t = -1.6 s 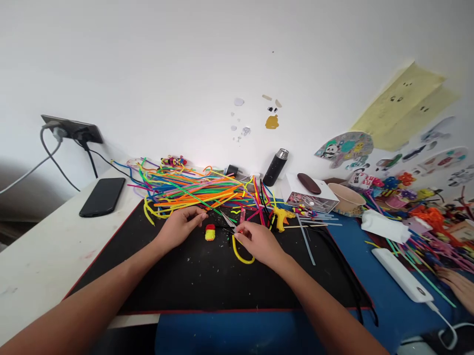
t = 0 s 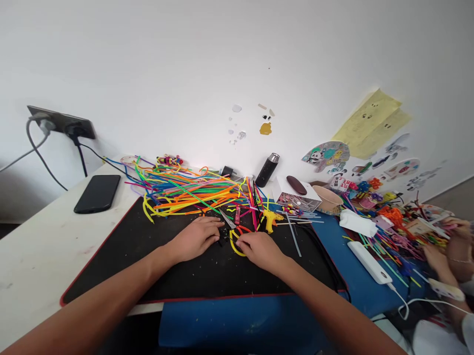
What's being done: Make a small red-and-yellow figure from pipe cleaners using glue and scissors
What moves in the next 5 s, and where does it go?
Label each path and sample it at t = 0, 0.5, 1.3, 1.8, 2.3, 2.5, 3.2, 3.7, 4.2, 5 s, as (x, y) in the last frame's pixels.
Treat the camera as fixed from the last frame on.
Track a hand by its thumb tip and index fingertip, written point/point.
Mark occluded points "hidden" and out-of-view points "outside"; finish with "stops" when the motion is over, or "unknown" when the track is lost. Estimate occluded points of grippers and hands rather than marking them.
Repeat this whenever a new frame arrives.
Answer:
red-and-yellow handled scissors: (235, 231) (234, 230) (237, 227) (235, 227) (237, 219) (237, 208) (231, 206) (218, 200) (228, 199) (241, 195)
short black pipe cleaner piece: hidden hidden hidden hidden hidden hidden (210, 204) (209, 206) (204, 203) (214, 184)
left hand: (217, 236)/(219, 240) (217, 238)/(220, 241) (217, 237)/(220, 240) (218, 237)/(220, 241) (219, 236)/(219, 241) (219, 237)/(218, 241) (207, 205)/(206, 214) (211, 205)/(206, 216) (204, 201)/(201, 209) (213, 185)/(206, 192)
right hand: (239, 242)/(239, 249) (238, 241)/(239, 232) (239, 234)/(241, 233) (236, 237)/(236, 234) (235, 228)/(238, 226) (236, 218)/(239, 217) (232, 207)/(231, 212) (214, 204)/(210, 209) (227, 205)/(219, 212) (246, 198)/(225, 203)

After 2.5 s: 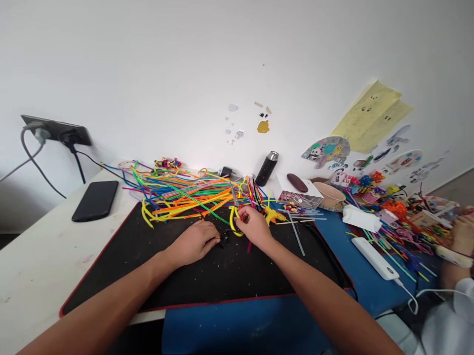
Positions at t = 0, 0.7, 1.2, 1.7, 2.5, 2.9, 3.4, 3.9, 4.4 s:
red-and-yellow handled scissors: (237, 209) (230, 209) (213, 206) (221, 208) (231, 200) (231, 198) (224, 207) stops
short black pipe cleaner piece: hidden (209, 206) (208, 208) (204, 205) (213, 185) (207, 178) (204, 180) stops
left hand: (220, 239)/(219, 243) (206, 208)/(205, 216) (210, 207)/(206, 219) (203, 203)/(200, 212) (211, 187)/(205, 194) (200, 183)/(198, 186) (199, 185)/(194, 191) (200, 187)/(196, 193) (203, 189)/(199, 195)
right hand: (237, 219)/(240, 217) (232, 208)/(231, 213) (213, 206)/(209, 211) (227, 207)/(218, 214) (245, 198)/(225, 204) (241, 200)/(229, 204) (220, 214)/(223, 209) (212, 220)/(220, 212) (215, 216)/(222, 211)

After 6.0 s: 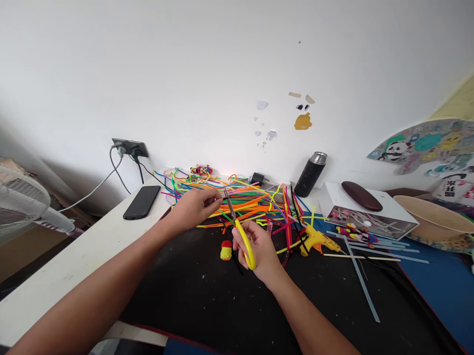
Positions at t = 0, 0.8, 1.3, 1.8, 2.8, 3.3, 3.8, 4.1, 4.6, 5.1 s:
red-and-yellow handled scissors: (238, 225) (240, 226) (250, 219) (253, 217) (254, 218) (261, 214) (258, 216) stops
short black pipe cleaner piece: (225, 195) (225, 197) (236, 207) (242, 223) (243, 225) (241, 240) (244, 224) (245, 225) (244, 223) (238, 220)
left hand: (221, 201)/(217, 208) (222, 203)/(213, 211) (231, 211)/(226, 217) (240, 226)/(231, 234) (240, 229)/(228, 237) (241, 238)/(235, 247) (240, 227)/(235, 234) (242, 229)/(234, 237) (240, 227)/(232, 230) (232, 224)/(222, 229)
right hand: (230, 228)/(240, 237) (228, 229)/(240, 240) (241, 221)/(245, 227) (240, 223)/(245, 228) (239, 223)/(243, 227) (245, 218)/(250, 225) (244, 220)/(249, 227) stops

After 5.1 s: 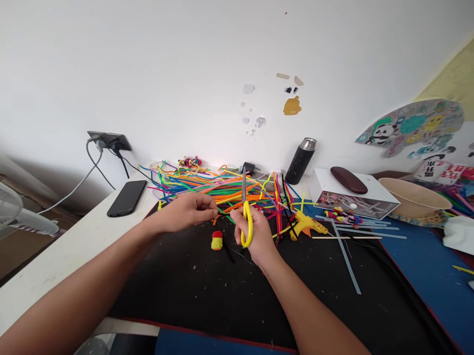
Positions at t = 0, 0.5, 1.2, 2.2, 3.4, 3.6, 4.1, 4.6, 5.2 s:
red-and-yellow handled scissors: (245, 206) (251, 204) (270, 194) (252, 201) (259, 210) (260, 209) (262, 209) (257, 210) (251, 216)
short black pipe cleaner piece: (221, 210) (199, 232) stops
short black pipe cleaner piece: hidden (246, 246) (246, 246) hidden hidden hidden hidden (233, 202) (235, 208)
left hand: (220, 215)/(211, 220) (191, 233)/(192, 235) (200, 224)/(199, 222) (241, 213)/(239, 205) (241, 243)/(239, 243) (245, 249)/(241, 245) (241, 246)/(242, 246) (232, 199)/(223, 202) (238, 207)/(230, 211)
right hand: (231, 208)/(238, 218) (238, 205)/(242, 215) (268, 189)/(259, 201) (253, 198)/(243, 209) (243, 204)/(242, 205) (243, 203)/(243, 203) (244, 203)/(244, 201) (239, 205)/(240, 204) (232, 212)/(236, 214)

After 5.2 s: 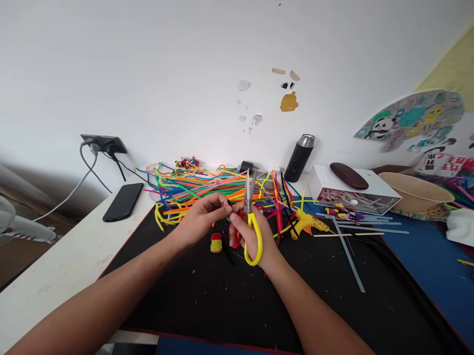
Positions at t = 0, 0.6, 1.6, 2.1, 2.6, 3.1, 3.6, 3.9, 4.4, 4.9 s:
red-and-yellow handled scissors: (249, 217) (248, 219) (241, 223) (246, 219) (252, 216) (245, 222) (245, 220) (244, 223) (237, 227) (240, 224)
short black pipe cleaner piece: (232, 209) (231, 213) (228, 215) (227, 209) (227, 209) (222, 215) (220, 213) (224, 216) (221, 223) (199, 227)
left hand: (235, 208)/(227, 212) (234, 208)/(227, 213) (230, 216)/(228, 214) (227, 207)/(220, 208) (226, 210)/(219, 211) (222, 214)/(215, 214) (219, 208)/(216, 208) (221, 214)/(223, 216) (215, 223)/(223, 226) (195, 227)/(201, 228)
right hand: (229, 213)/(234, 215) (228, 215)/(236, 218) (222, 222)/(227, 223) (227, 215)/(233, 218) (234, 210)/(238, 213) (225, 221)/(231, 223) (226, 220)/(232, 221) (224, 222)/(230, 223) (222, 227)/(225, 229) (224, 222)/(227, 225)

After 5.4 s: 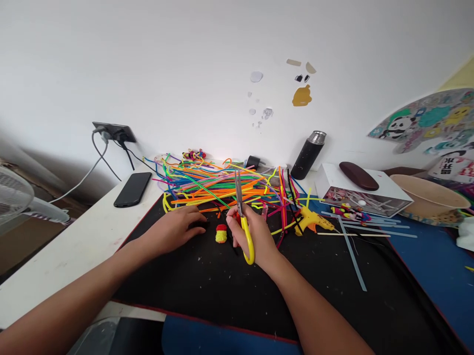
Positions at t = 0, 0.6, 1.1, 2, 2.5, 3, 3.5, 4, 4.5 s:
red-and-yellow handled scissors: (243, 219) (264, 206) (286, 200) (237, 221) (233, 224) (227, 229) (204, 243) (192, 255) (186, 267)
left hand: (204, 226)/(207, 226) (199, 217)/(199, 215) (227, 225)/(230, 223) unknown
right hand: (228, 217)/(230, 219) (245, 199)/(248, 203) (281, 179)/(277, 189) (213, 227)/(217, 222) (211, 228)/(218, 220) (207, 235)/(212, 222) (195, 258)/(202, 237) (193, 274)/(193, 248) (187, 283)/(190, 258)

